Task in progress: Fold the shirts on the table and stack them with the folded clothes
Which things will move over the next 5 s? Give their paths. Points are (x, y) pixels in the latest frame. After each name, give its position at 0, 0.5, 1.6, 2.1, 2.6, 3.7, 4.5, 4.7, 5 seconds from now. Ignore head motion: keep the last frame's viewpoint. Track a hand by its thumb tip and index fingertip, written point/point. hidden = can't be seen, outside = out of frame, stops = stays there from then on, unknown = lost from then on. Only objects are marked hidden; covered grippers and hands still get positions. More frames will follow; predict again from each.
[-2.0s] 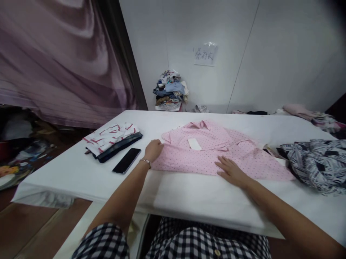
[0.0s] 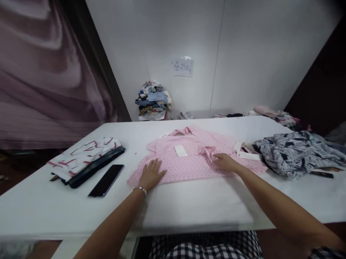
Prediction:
pink polka-dot shirt: (192, 157) (199, 157) (199, 155) (202, 155) (200, 155) (201, 155) (198, 157) (196, 156) (195, 155)
left hand: (164, 171)/(160, 161) (152, 159)/(152, 157) (162, 153)/(161, 153) (163, 148)/(161, 151) unknown
right hand: (214, 159)/(214, 160) (239, 158)/(240, 155) (184, 175)/(181, 169) unknown

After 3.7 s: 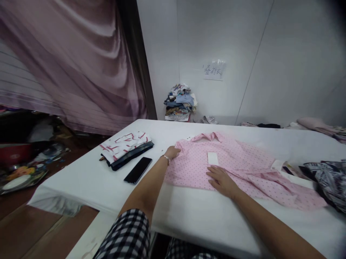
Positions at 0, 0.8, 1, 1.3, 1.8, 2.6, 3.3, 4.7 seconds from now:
pink polka-dot shirt: (230, 164) (226, 165) (225, 164) (223, 163) (224, 165) (217, 166) stops
left hand: (179, 150)/(175, 150) (182, 144)/(179, 145) unknown
right hand: (210, 181)/(205, 173) (209, 181)/(206, 174) (209, 181)/(206, 173) (210, 182)/(206, 174) (210, 182)/(206, 174) (261, 170)/(258, 162) (262, 157)/(256, 157) (287, 178)/(280, 173)

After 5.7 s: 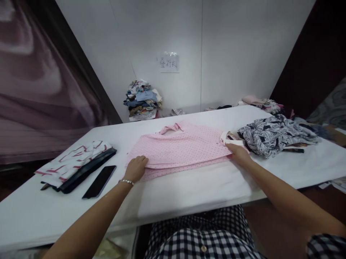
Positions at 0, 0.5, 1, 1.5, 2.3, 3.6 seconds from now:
left hand: (142, 165)/(147, 164) (141, 170)/(148, 165) (148, 176)/(149, 167) (143, 173)/(144, 171) (142, 168)/(140, 174) (176, 164)/(184, 167)
right hand: (229, 154)/(223, 146) (232, 153)/(228, 147) (243, 151)/(239, 146) (242, 149)/(241, 150) (213, 157)/(213, 150) (212, 156)/(212, 148)

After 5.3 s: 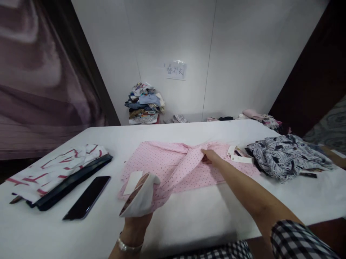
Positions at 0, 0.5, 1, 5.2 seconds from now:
right hand: (201, 149)/(200, 153) (202, 148)/(199, 144) (210, 152)/(206, 152) (207, 141)/(200, 135)

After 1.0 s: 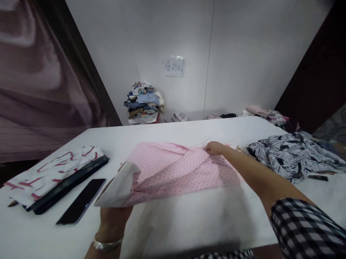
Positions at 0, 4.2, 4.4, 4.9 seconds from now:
pink polka-dot shirt: (185, 169) (181, 175) (182, 174) (185, 174)
right hand: (209, 152)/(205, 152) (202, 142)/(195, 136) (221, 158)/(209, 151) (220, 159)/(217, 158)

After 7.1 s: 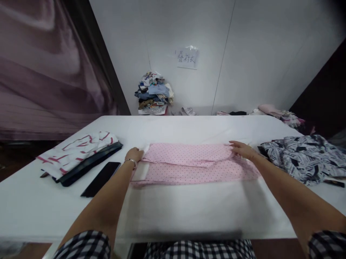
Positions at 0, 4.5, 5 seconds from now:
pink polka-dot shirt: (195, 163) (207, 166) (222, 166)
right hand: (231, 148)/(228, 142) (169, 174)/(171, 163) (201, 146)/(190, 146)

